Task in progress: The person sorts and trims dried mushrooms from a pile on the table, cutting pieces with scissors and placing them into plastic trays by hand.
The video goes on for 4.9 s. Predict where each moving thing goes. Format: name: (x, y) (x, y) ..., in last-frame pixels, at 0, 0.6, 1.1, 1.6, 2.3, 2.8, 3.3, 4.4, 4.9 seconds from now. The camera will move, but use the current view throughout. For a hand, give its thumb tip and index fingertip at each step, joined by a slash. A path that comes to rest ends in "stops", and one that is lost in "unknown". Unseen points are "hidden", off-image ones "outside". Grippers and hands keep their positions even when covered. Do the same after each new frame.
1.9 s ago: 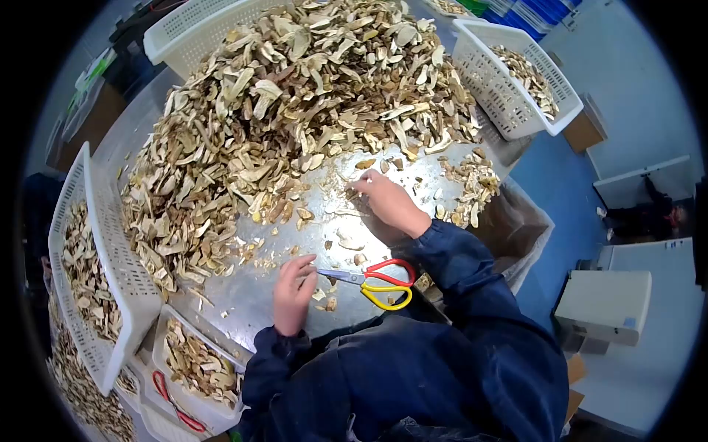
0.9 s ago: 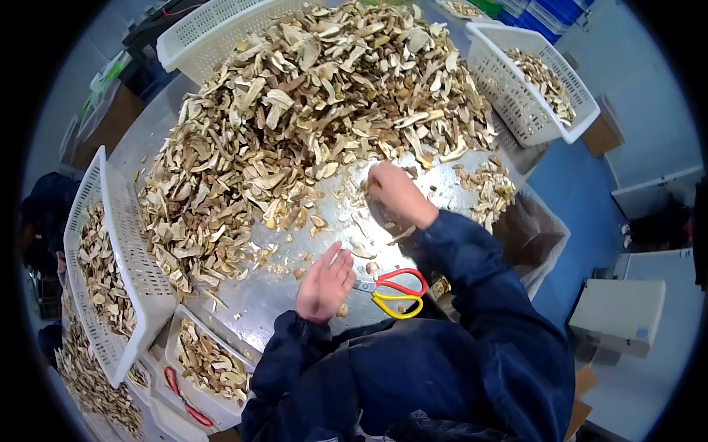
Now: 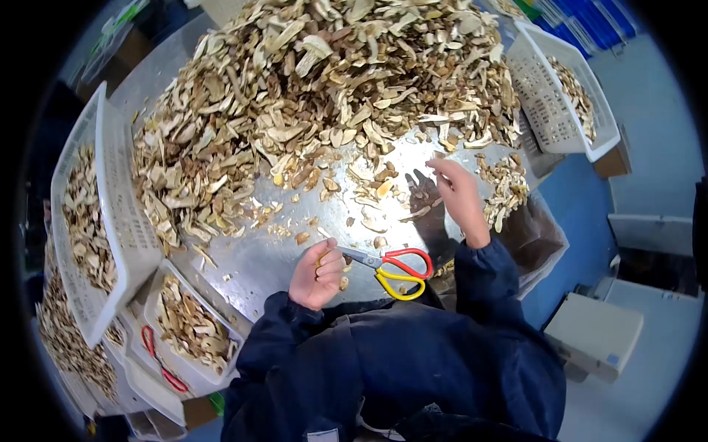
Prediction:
first handful of dried mushroom pieces: (322, 263) (339, 280) hidden hidden (346, 261) (329, 281) (335, 272) (341, 288) (339, 287)
round yellow-orange mushroom piece: (384, 189) (355, 244) hidden hidden (350, 227) stops
left hand: (324, 243)/(331, 244) (345, 252)/(355, 245) (344, 258)/(348, 272) (351, 264)/(348, 246) (360, 253)/(366, 244) (335, 259)/(338, 251) (336, 245)/(344, 243) (347, 261)/(357, 252) (347, 260)/(355, 255)
right hand: (439, 182)/(428, 165) (360, 254)/(357, 228) (349, 257)/(359, 265) (413, 178)/(406, 186) (378, 239)/(374, 253) (389, 199)/(389, 199) (361, 253)/(363, 264) (405, 205)/(411, 199) (407, 191)/(409, 194)

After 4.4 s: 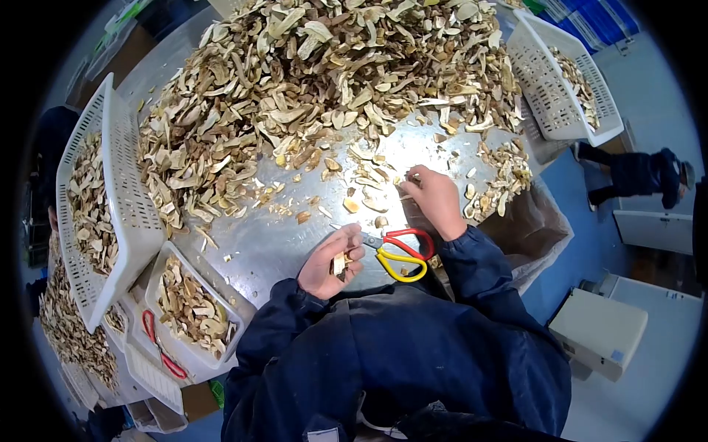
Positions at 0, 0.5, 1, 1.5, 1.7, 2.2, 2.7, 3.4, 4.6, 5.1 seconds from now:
first handful of dried mushroom pieces: (340, 264) (338, 264) (331, 265) (328, 265) (334, 266) (328, 266) (331, 266) (336, 265) (346, 293) (325, 256)
left hand: (346, 237)/(356, 228) (347, 236)/(355, 232) (338, 237)/(347, 232) (335, 238)/(343, 234) (339, 241)/(351, 235) (333, 238)/(342, 236) (322, 223)/(332, 220) (351, 264)/(348, 263) (349, 267)/(361, 275) (324, 221)/(334, 227)
right hand: (406, 184)/(412, 178) (407, 169)/(410, 174) (421, 163)/(420, 164) (406, 174)/(408, 182) (414, 154)/(411, 158) (398, 149)/(397, 153) (346, 207)/(351, 208) (355, 254)/(358, 265) (334, 198)/(336, 190) (506, 189)/(510, 185)

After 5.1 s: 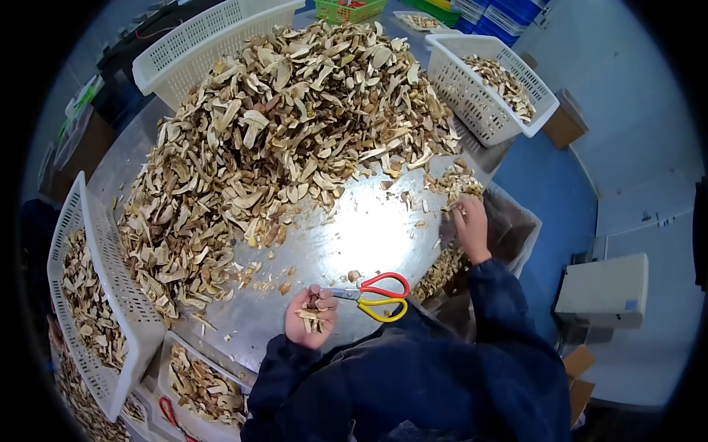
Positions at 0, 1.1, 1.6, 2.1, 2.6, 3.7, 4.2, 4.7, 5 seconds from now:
broad pale mushroom slice: hidden hidden hidden hidden hidden (308, 284) (320, 275) (325, 270) (326, 266)
left hand: (302, 288)/(312, 291) (294, 301)/(299, 299) (304, 303)/(309, 302) (295, 297)/(301, 293) (294, 297)/(312, 292) (182, 389)/(178, 382) (174, 363)/(169, 362) stops
right hand: (457, 210)/(459, 205) (373, 213)/(363, 207) (350, 239)/(349, 234) (338, 256)/(335, 259) (338, 258)/(340, 253) (320, 277)/(324, 276) (332, 269)/(336, 269) (336, 263)/(339, 263) (338, 258)/(341, 260)

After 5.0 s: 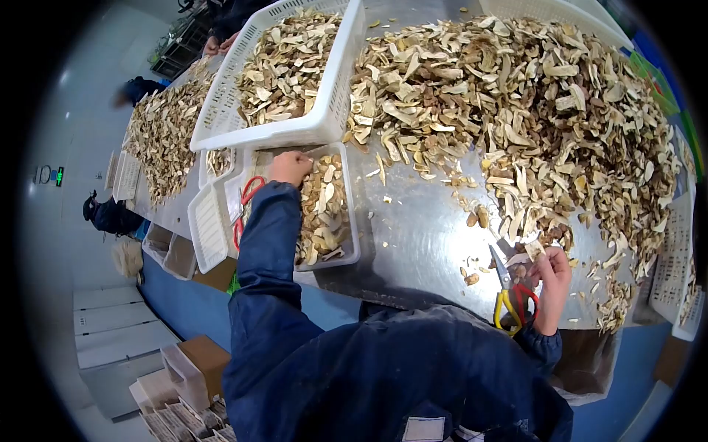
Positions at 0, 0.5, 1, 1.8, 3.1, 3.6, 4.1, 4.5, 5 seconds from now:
broad pale mushroom slice: (534, 250) (511, 257) (492, 265) hidden (583, 306) stops
second handful of dried mushroom slices: hidden hidden hidden hidden (496, 235) (499, 235) (497, 255) (494, 261) (478, 268)
left hand: (311, 163)/(305, 160) (440, 246)/(447, 238) (488, 261)/(497, 253) (484, 296)/(487, 296) (503, 226)/(505, 231) (502, 247)/(508, 235) (502, 260)/(500, 254) (497, 269)/(497, 263) (498, 248)/(500, 255)
right hand: (542, 255)/(542, 258) (528, 259)/(522, 260) (515, 260)/(504, 262) (589, 278)/(593, 276) (554, 260)/(556, 257) (517, 253)/(525, 240) (504, 265)/(506, 261) (507, 269)/(506, 276) (575, 276)/(581, 266)

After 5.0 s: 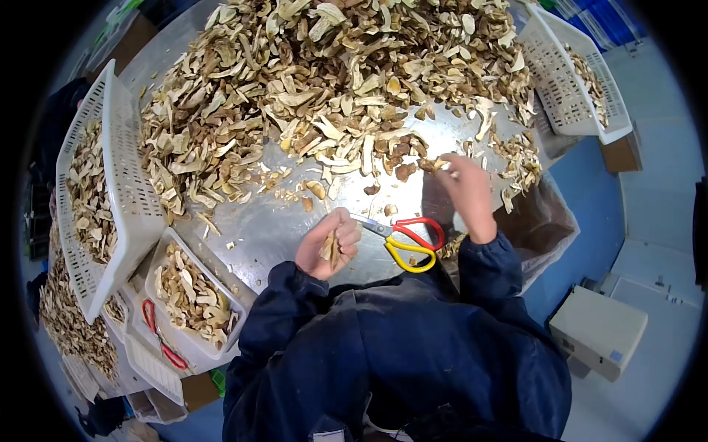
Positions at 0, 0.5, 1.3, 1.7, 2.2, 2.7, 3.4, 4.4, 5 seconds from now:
second handful of dried mushroom slices: (331, 248) (341, 243) (338, 242) (322, 254) (316, 257) (321, 257) (324, 258) (345, 247) (348, 249)
left hand: (336, 215)/(343, 219) (348, 211)/(363, 200) (346, 237)/(349, 232) (326, 222)/(332, 228) (306, 235)/(321, 223) (319, 232)/(335, 224) (328, 231)/(339, 226) (348, 225)/(356, 225) (361, 219)/(368, 217)
right hand: (444, 172)/(444, 158) (401, 189)/(396, 204) (378, 219)/(384, 226) (382, 196)/(385, 187) (357, 230)/(356, 217) (403, 204)/(403, 217) (422, 173)/(426, 171) (421, 154)/(427, 153) (373, 221)/(371, 227)

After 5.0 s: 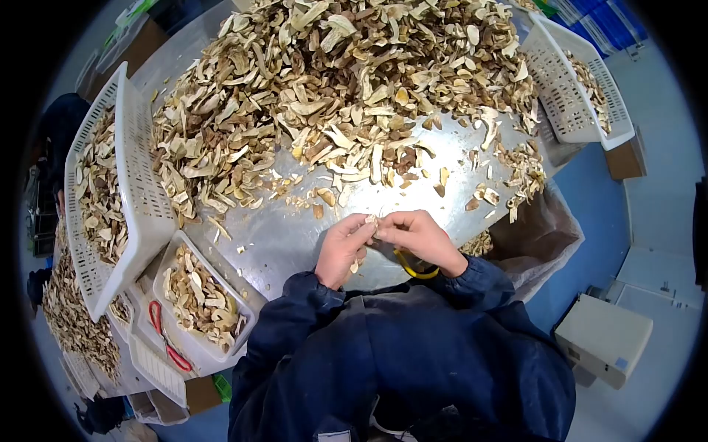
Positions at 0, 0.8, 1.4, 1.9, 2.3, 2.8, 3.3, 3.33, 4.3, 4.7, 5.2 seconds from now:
second handful of dried mushroom slices: (357, 254) (348, 250) (353, 254) (356, 258) (360, 263) (360, 265) (372, 274) (372, 275) (367, 268) (366, 259) (362, 257)
left hand: (371, 225)/(377, 224) (345, 224)/(353, 220) (352, 227)/(368, 211) (356, 231)/(370, 220) (358, 232)/(368, 234) (360, 236)/(369, 238) (374, 248)/(387, 249) (375, 248)/(387, 250) (369, 242)/(384, 241) (366, 236)/(382, 226) (366, 237)/(376, 234)
right hand: (382, 227)/(381, 233) (410, 180)/(407, 177) (414, 184)/(417, 174) (389, 192)/(399, 186) (436, 191)/(443, 185) (441, 197)/(434, 188) (422, 193)/(418, 188) (420, 193)/(417, 187) (439, 153)/(440, 152) (405, 205)/(407, 201) (382, 239)/(385, 230)

